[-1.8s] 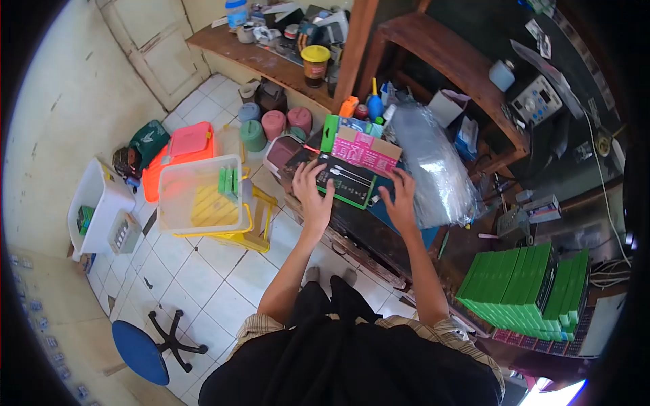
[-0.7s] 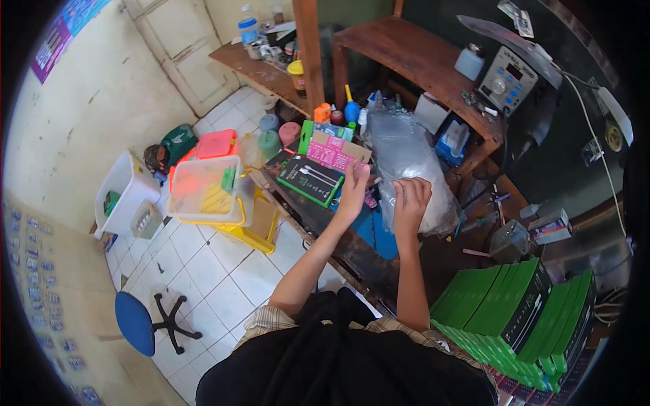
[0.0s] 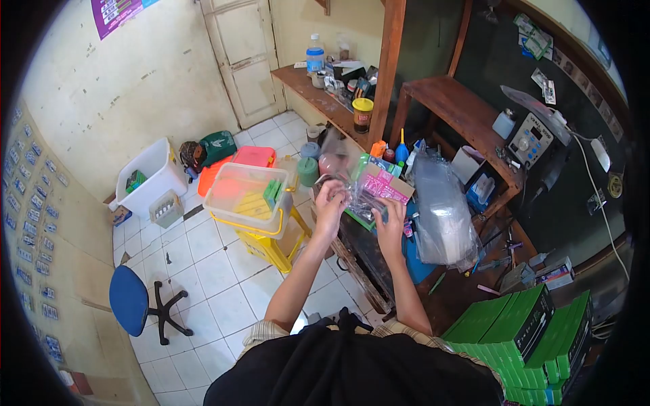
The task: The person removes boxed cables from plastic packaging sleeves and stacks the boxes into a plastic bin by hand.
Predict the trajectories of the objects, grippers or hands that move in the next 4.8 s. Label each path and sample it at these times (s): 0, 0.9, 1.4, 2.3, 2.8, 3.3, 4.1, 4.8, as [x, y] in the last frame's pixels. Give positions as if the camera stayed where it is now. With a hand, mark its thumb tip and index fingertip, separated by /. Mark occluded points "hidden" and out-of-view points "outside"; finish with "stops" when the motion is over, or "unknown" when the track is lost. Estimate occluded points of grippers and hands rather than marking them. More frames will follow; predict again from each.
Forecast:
green and black cable box: [362, 210] [362, 210] [362, 210] [362, 210] [362, 210] [362, 210] [352, 203] [378, 133]
clear plastic sleeve: [345, 176] [299, 212] [318, 221] [334, 226] [316, 216] [312, 224] [303, 202] [320, 199]
left hand: [344, 192]/[340, 183] [278, 193]/[266, 180] [306, 208]/[306, 198] [319, 208]/[313, 201] [317, 189]/[315, 195] [305, 200]/[303, 196] [305, 199]/[300, 194] [315, 210]/[306, 205]
right hand: [375, 211]/[381, 199] [323, 197]/[321, 191] [338, 203]/[334, 196] [351, 184]/[347, 183] [347, 192]/[347, 191] [347, 192]/[349, 192] [357, 218]/[373, 189] [382, 154]/[375, 145]

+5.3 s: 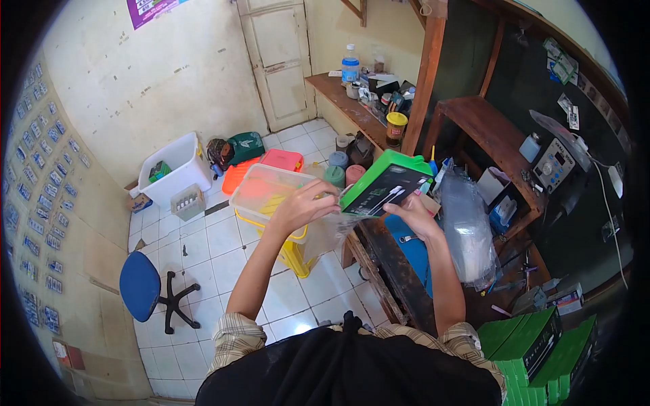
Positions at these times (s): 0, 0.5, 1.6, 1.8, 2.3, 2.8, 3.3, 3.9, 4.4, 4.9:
green and black cable box: [386, 186] [367, 182] [408, 217] [409, 215] [409, 209] [386, 232] [396, 226] [398, 215] [407, 208] [406, 209]
clear plastic sleeve: [330, 229] [350, 230] [396, 212] [397, 212] [397, 201] [391, 197] [398, 191] [399, 193] [400, 186] [399, 204]
left hand: [337, 211]/[330, 203] [361, 200]/[338, 190] [392, 202]/[389, 187] [390, 193]/[381, 180] [388, 175]/[387, 177] [390, 153]/[388, 153] [393, 191]/[390, 191] [391, 180]/[390, 178] [383, 177]/[381, 189] [382, 199]/[376, 199]
right hand: [385, 205]/[384, 188] [379, 209]/[393, 175] [412, 205]/[415, 197] [411, 204]/[417, 193] [425, 183]/[427, 184] [407, 195]/[411, 192] [415, 181]/[418, 183] [413, 191]/[416, 192] [420, 186]/[418, 192] [417, 199]/[415, 205]

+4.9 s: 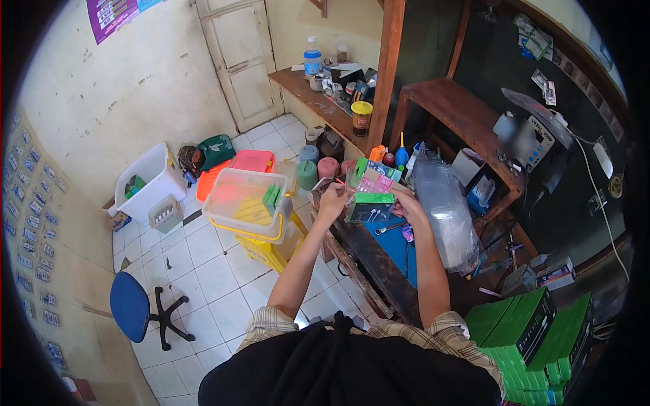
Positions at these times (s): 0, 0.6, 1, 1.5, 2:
green and black cable box: [371, 207] [372, 197] [370, 201] [324, 201] [224, 215]
clear plastic sleeve: [371, 196] [372, 198] [370, 201] [323, 197] [224, 212]
left hand: [352, 193]/[346, 193] [370, 204]/[367, 186] [365, 212]/[356, 199] [318, 201]/[318, 198] [210, 222]/[212, 225]
right hand: [388, 189]/[387, 195] [372, 204]/[374, 180] [374, 209]/[381, 192] [337, 202]/[343, 201] [231, 219]/[240, 217]

